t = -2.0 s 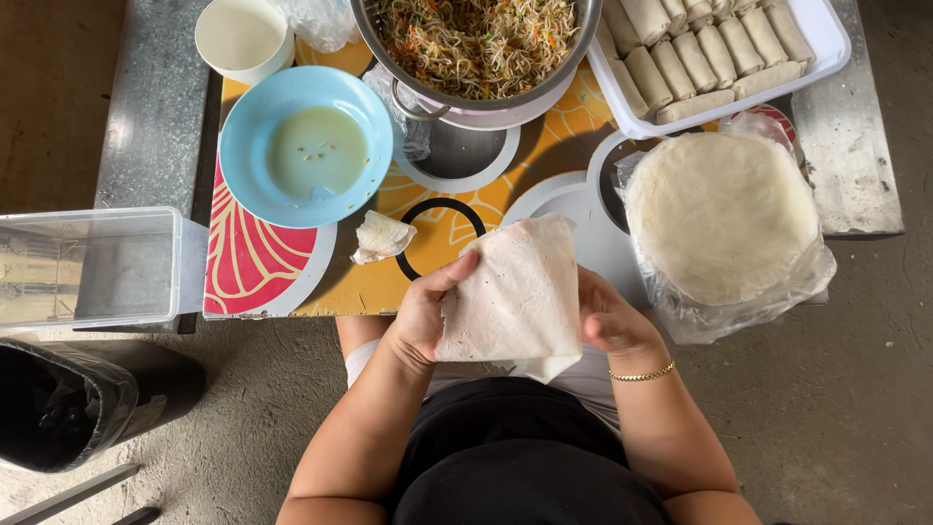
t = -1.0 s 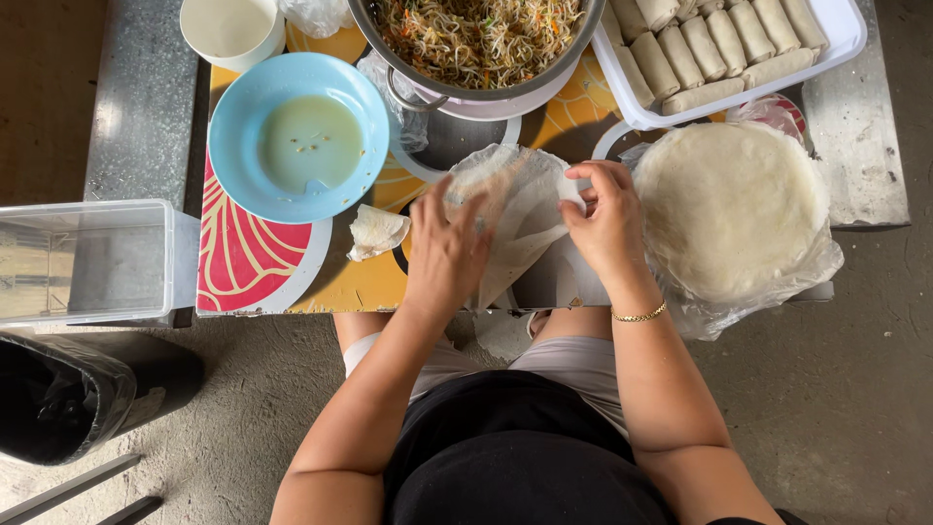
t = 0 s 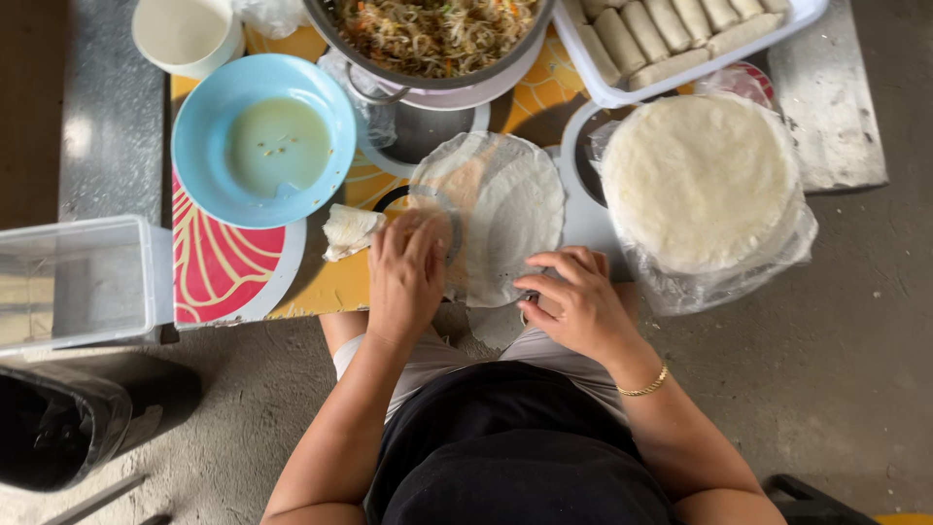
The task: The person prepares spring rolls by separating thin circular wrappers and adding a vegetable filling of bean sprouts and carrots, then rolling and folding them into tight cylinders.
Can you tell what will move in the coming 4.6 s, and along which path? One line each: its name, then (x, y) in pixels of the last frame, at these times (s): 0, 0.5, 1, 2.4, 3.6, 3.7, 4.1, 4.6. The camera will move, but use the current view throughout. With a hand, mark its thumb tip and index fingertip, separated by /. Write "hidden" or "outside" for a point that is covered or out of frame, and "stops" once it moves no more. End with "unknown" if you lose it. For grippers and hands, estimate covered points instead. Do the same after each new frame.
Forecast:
stack of round wrappers: (700, 184) (700, 184) (684, 194) (725, 171) (690, 188) (692, 190) (701, 191) (704, 179)
left hand: (437, 245)/(439, 221) (434, 249)/(433, 224) (444, 246)/(443, 219) (646, 189)/(627, 143) (607, 200)/(603, 170) (606, 203)/(601, 172) (612, 192)/(605, 181) (700, 271)/(705, 200)
right hand: (522, 305)/(521, 288) (643, 215)/(651, 211) (746, 184)/(736, 186) (809, 156)/(797, 125) (693, 193)/(699, 185) (715, 183)/(713, 176) (689, 183)/(683, 177) (799, 265)/(813, 252)

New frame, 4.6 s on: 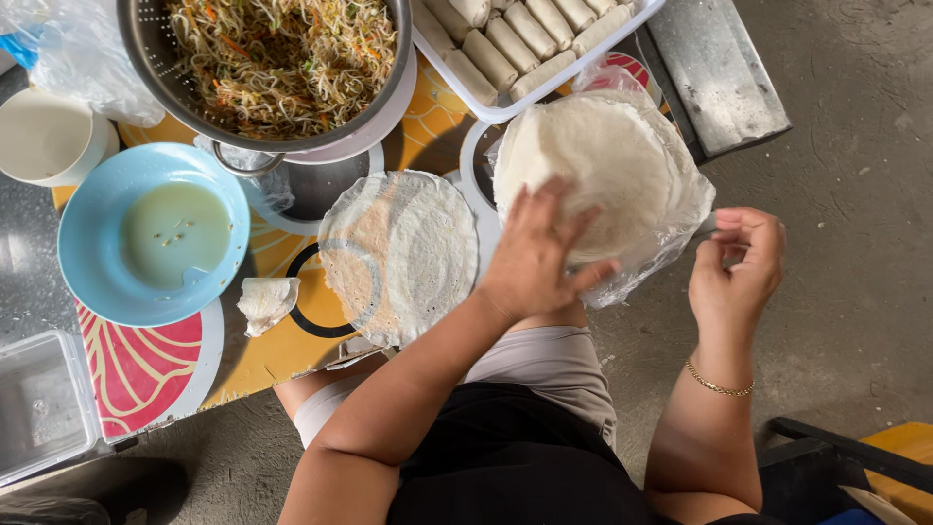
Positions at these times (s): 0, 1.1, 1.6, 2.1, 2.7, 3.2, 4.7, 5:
thin round spring roll wrapper: hidden (633, 214) (677, 277) (485, 213) (465, 240) (493, 273) (567, 172) (567, 172)
torn half piece of wrapper: hidden hidden hidden hidden hidden hidden (342, 307) (420, 322)
left hand: (609, 262)/(594, 193) (590, 230)/(610, 189) (602, 231)/(642, 217) (471, 265)/(465, 200) (346, 283)/(319, 229) (373, 293)/(390, 278) (331, 303)/(333, 281) (406, 303)/(417, 290)
right hand: (705, 233)/(714, 219) (659, 208)/(663, 210) (781, 146)/(778, 157) (523, 219)/(524, 214) (494, 186)/(493, 179) (504, 185)/(497, 175) (463, 299)/(465, 290) (431, 332)/(410, 289)

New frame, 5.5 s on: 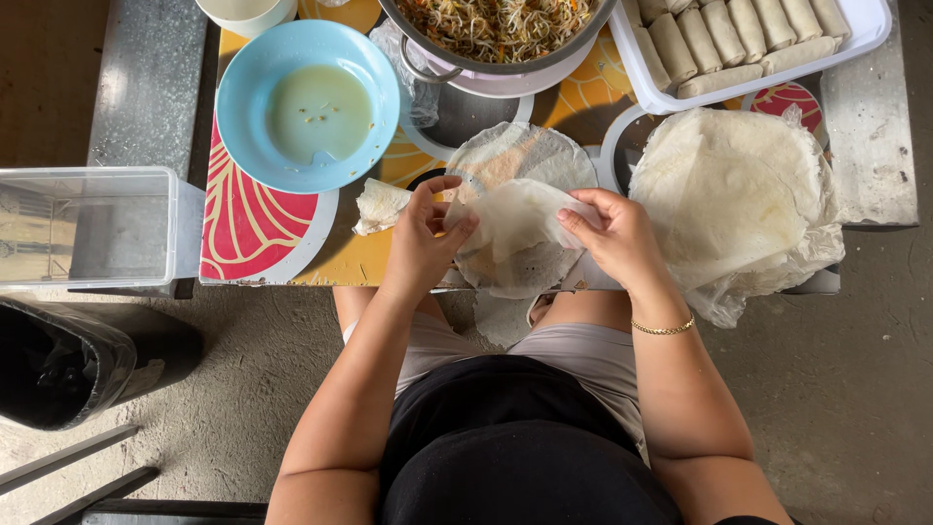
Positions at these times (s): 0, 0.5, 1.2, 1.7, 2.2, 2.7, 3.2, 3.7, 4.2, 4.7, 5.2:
torn half piece of wrapper: (516, 226) (505, 217) (461, 220) (476, 222) (466, 223) (456, 222) (482, 237) stops
small wrapper scrap: (380, 206) (380, 206) (380, 206) (380, 206) (380, 206) (380, 206) (380, 206) (380, 206) (380, 206) (380, 206) (475, 234)
left hand: (471, 220)/(458, 186) (441, 208)/(444, 171) (455, 255)/(471, 232) (461, 258)/(465, 237) (454, 268)/(470, 241) (452, 217)/(471, 181) (434, 220)/(425, 192) (505, 187)/(496, 161) (497, 261)/(488, 238) (406, 233)/(392, 206) (449, 238)/(446, 229)
right hand: (564, 214)/(563, 205) (563, 230)/(571, 206) (486, 223)/(468, 194) (533, 194)/(517, 182) (488, 233)/(475, 223) (472, 224)/(471, 208) (486, 217)/(474, 203) (536, 202)/(540, 196) (535, 250)/(535, 237) (544, 246)/(548, 239) (471, 260)/(472, 195)

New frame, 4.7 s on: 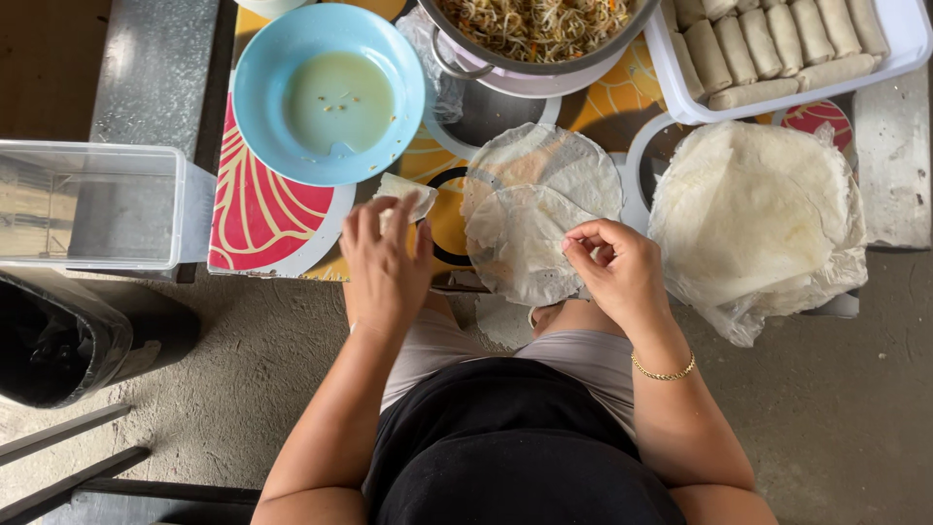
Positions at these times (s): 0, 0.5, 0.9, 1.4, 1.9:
small wrapper scrap: (405, 197) (499, 229) (553, 211) (536, 248) (531, 251)
left hand: (425, 223)/(413, 194) (472, 231)/(468, 222) (506, 204)/(513, 194) (498, 249)/(488, 244) (519, 308)/(544, 254)
right hand: (565, 245)/(569, 238) (494, 256)/(499, 189) (588, 210)/(585, 201) (573, 251)/(582, 238) (558, 77)/(569, 73)

